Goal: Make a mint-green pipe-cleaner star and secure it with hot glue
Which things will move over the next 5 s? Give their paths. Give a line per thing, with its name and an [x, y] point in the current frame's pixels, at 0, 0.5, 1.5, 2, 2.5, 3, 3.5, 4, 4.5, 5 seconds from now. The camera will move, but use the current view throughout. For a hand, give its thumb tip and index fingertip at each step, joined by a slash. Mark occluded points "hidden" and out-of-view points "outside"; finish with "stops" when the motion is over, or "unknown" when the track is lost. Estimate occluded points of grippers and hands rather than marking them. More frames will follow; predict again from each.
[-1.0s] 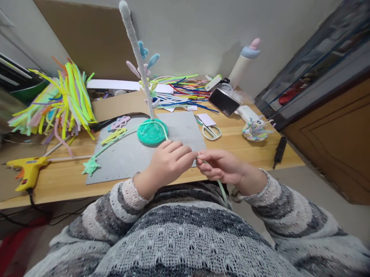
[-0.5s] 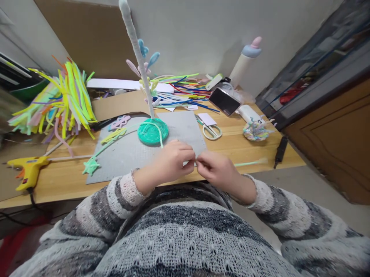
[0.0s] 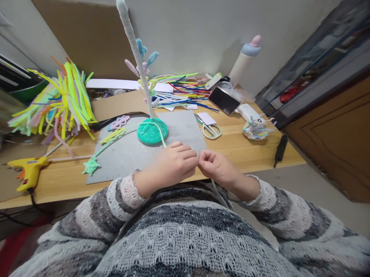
mint-green pipe-cleaner star: [91, 165] [91, 165] [91, 165] [91, 165] [91, 165] [91, 165] [91, 167] [103, 163] [146, 124] [126, 120]
long mint-green pipe cleaner: [215, 186] [217, 189] [216, 189] [217, 187] [233, 152] [224, 136] [209, 134] [204, 130] [204, 130] [213, 156]
left hand: [196, 164]/[192, 167] [195, 162]/[189, 165] [193, 160]/[190, 164] [193, 160]/[191, 165] [193, 162]/[192, 165] [113, 152]/[109, 141] [100, 164]/[89, 166] [114, 169]/[110, 168] [153, 130]/[150, 129] [132, 118]/[130, 122]
right hand: [196, 164]/[205, 167] [195, 164]/[200, 171] [196, 159]/[203, 166] [198, 163]/[202, 168] [199, 167]/[202, 174] [228, 140]/[226, 141] [216, 129]/[215, 125] [155, 150]/[148, 148] [159, 130]/[154, 127] unknown

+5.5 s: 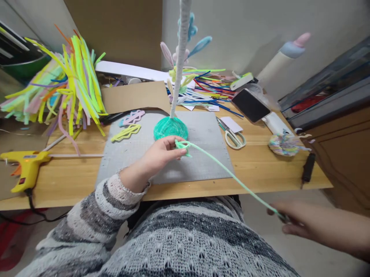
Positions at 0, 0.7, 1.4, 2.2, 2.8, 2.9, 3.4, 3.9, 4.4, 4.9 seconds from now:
mint-green pipe-cleaner star: [183, 147] [172, 135] [180, 138] [175, 136] [178, 142] [177, 142] [175, 140] [176, 140] [174, 140] [178, 146]
long mint-green pipe cleaner: [249, 190] [206, 167] [208, 167] [205, 168] [204, 167] [204, 167] [206, 166] [206, 169] [207, 166] [217, 159]
left hand: [190, 151]/[186, 145] [182, 139]/[175, 134] [185, 139]/[184, 140] [184, 139]/[179, 140] [185, 143]/[180, 146] [185, 143]/[180, 146] [185, 145]/[181, 145] [185, 145]/[181, 146] [184, 146]/[180, 147] [181, 150]/[184, 152]
right hand: [275, 229]/[264, 215] [180, 137]/[180, 137] [183, 139]/[183, 140] [183, 142]/[183, 144] [187, 145]/[182, 144] [187, 145]/[182, 144] [186, 146]/[181, 146] [187, 146]/[181, 147] [185, 146]/[182, 147] [181, 150]/[188, 151]

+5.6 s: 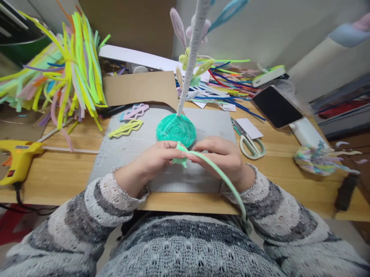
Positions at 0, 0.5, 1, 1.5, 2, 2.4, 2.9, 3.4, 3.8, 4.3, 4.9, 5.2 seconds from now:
mint-green pipe-cleaner star: [181, 154] [184, 163] [183, 157] [183, 157] [184, 158] [182, 149] [184, 146] [182, 143] [184, 146] [182, 140] [182, 145] [166, 132]
long mint-green pipe cleaner: [229, 184] [245, 167] [249, 167] [248, 163] [250, 163] [253, 168] [248, 176] [252, 177] [250, 173] [249, 178] [248, 179] [231, 167]
left hand: [191, 155]/[186, 158] [191, 164]/[188, 165] [192, 156]/[188, 160] [192, 158]/[188, 158] [194, 158]/[190, 158] [193, 153]/[186, 152] [191, 147]/[188, 144] [191, 147]/[185, 148] [192, 150]/[185, 150] [186, 139]/[184, 139] [193, 149]/[186, 142] [173, 126]/[171, 129]
right hand: [196, 161]/[187, 161] [192, 157]/[186, 158] [193, 154]/[186, 154] [193, 157]/[187, 153] [192, 158]/[188, 156] [192, 155]/[186, 156] [188, 149]/[190, 152] [190, 145]/[190, 144] [191, 145]/[191, 148] [193, 144]/[189, 140] [189, 148]/[190, 146] [194, 169]/[187, 179]

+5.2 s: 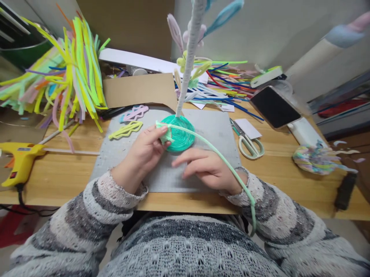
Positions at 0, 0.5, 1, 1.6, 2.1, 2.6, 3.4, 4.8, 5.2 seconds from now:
mint-green pipe-cleaner star: [165, 133] [175, 140] [178, 143] [181, 143] [181, 143] [181, 143] [181, 147] [183, 142] [180, 143]
long mint-green pipe cleaner: [228, 166] [235, 187] [224, 198] [217, 191] [212, 197] [215, 197] [228, 195] [215, 195] [214, 197]
left hand: [172, 127]/[170, 130] [186, 142]/[182, 142] [188, 145]/[184, 145] [189, 147]/[184, 144] [191, 147]/[187, 144] [190, 147]/[187, 144] [189, 153]/[185, 151] [188, 144]/[183, 141] [192, 146]/[187, 142]
right hand: [193, 169]/[186, 179] [191, 152]/[187, 147] [187, 146]/[186, 146] [192, 144]/[192, 145] [188, 147]/[193, 150] [190, 147]/[194, 150] [190, 150]/[188, 150] [191, 145]/[191, 144] [188, 146]/[192, 149]

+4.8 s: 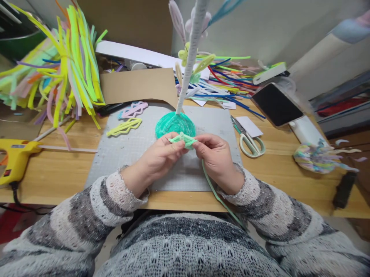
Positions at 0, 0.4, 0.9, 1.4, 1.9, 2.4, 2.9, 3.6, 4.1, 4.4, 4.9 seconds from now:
mint-green pipe-cleaner star: [183, 140] [180, 141] [177, 139] [181, 147] [180, 142] [182, 141] [186, 142] [190, 152] [189, 144] [183, 141] [179, 145]
long mint-green pipe cleaner: [216, 194] [215, 196] [229, 209] [229, 194] [227, 198] [223, 192] [217, 191] [219, 193] [220, 192] [221, 194] [235, 206]
left hand: [189, 142]/[183, 139] [193, 144]/[187, 140] [188, 140]/[182, 139] [191, 152]/[186, 150] [190, 147]/[185, 144] [185, 136]/[182, 136] [187, 144]/[182, 139] [190, 144]/[184, 143] [189, 140]/[186, 134] [191, 145]/[186, 141] [188, 150]/[183, 151]
right hand: [192, 143]/[192, 141] [189, 144]/[193, 147] [187, 151]/[185, 154] [192, 148]/[191, 148] [188, 146]/[188, 146] [191, 145]/[190, 140] [193, 145]/[194, 143] [193, 142]/[196, 146] [193, 139]/[195, 141] [191, 141]/[194, 143] [191, 153]/[190, 156]

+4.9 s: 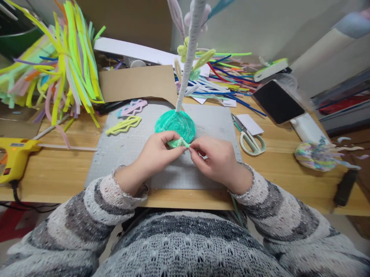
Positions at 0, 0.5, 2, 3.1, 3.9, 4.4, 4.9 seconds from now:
long mint-green pipe cleaner: [234, 204] [223, 187] [213, 183] [220, 183] [237, 205] [224, 190] [216, 191]
left hand: [188, 148]/[182, 149] [188, 153]/[182, 151] [191, 144]/[185, 138] [188, 145]/[180, 141] [189, 147]/[187, 144] [185, 136]/[178, 134] [191, 144]/[185, 137]
right hand: [190, 151]/[189, 154] [189, 149]/[191, 148] [189, 141]/[192, 143] [186, 146]/[189, 145] [187, 142]/[188, 144] [192, 141]/[192, 140] [191, 142]/[196, 142]

